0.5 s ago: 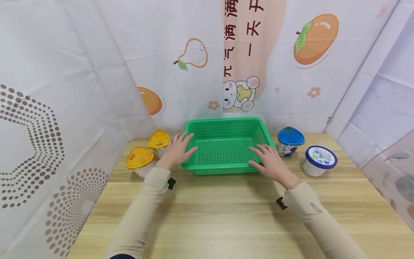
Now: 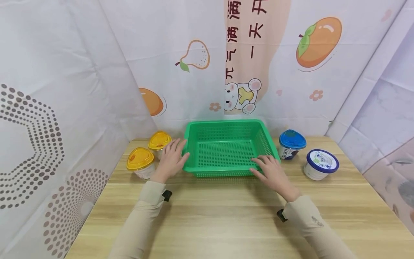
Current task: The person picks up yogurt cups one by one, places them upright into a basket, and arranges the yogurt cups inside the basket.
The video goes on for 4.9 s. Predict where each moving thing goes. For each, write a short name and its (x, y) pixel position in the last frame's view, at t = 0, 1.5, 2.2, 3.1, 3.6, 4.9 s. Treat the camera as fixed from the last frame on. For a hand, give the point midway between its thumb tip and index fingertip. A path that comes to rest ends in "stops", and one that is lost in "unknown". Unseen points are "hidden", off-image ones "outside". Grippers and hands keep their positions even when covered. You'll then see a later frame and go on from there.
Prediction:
left hand: (185, 147) (143, 152) (146, 151) (148, 152) (149, 153) (150, 155)

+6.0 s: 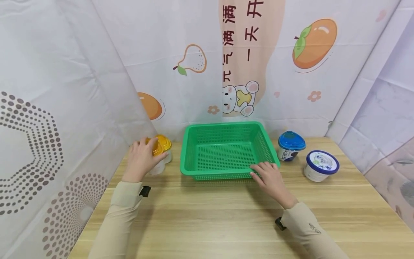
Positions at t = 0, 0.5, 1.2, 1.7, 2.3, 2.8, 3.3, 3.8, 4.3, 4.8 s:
yogurt cup with yellow lid: (153, 156) (161, 146) (172, 136) (182, 131) (191, 130) (198, 128) (202, 127) (204, 131) (206, 132) (208, 135)
left hand: (159, 148) (170, 138) (180, 129) (191, 124) (201, 123) (208, 120) (211, 121) (213, 124) (215, 126) (216, 128)

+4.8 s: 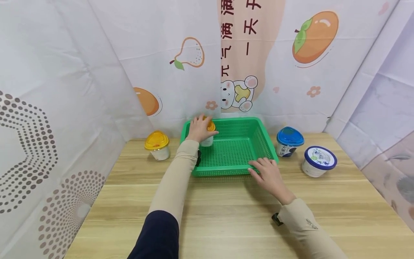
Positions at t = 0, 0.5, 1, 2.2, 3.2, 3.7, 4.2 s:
left hand: (214, 124) (214, 128) (214, 130) (212, 127) (196, 116) (183, 120) (172, 126)

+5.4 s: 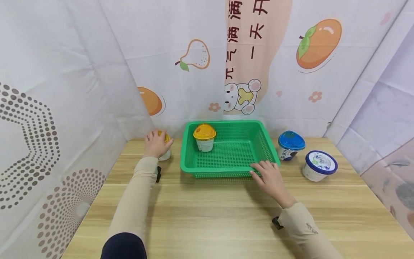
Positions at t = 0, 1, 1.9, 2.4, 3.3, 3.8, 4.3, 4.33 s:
yogurt cup with yellow lid: (160, 146) (160, 146) (161, 146) (161, 143) (166, 137) (173, 132) (188, 133) (189, 134)
left hand: (167, 135) (167, 136) (169, 137) (167, 134) (173, 128) (182, 124) (197, 126) (198, 126)

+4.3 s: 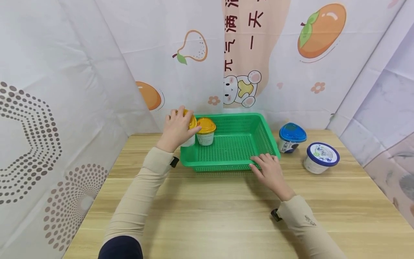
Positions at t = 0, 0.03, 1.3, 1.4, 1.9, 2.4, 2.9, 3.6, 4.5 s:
yogurt cup with yellow lid: (186, 128) (186, 128) (202, 144) (202, 144) (203, 148) stops
left hand: (195, 120) (196, 120) (213, 135) (214, 136) (215, 141) (215, 142) (215, 144) (215, 146) (213, 141)

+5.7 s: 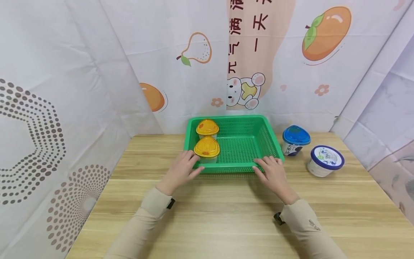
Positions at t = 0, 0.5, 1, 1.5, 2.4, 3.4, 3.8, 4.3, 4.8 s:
left hand: (199, 165) (204, 168) (206, 168) stops
right hand: (252, 165) (252, 164) (252, 165) (252, 164) (255, 165) (287, 156) (300, 152) (309, 152) (314, 153)

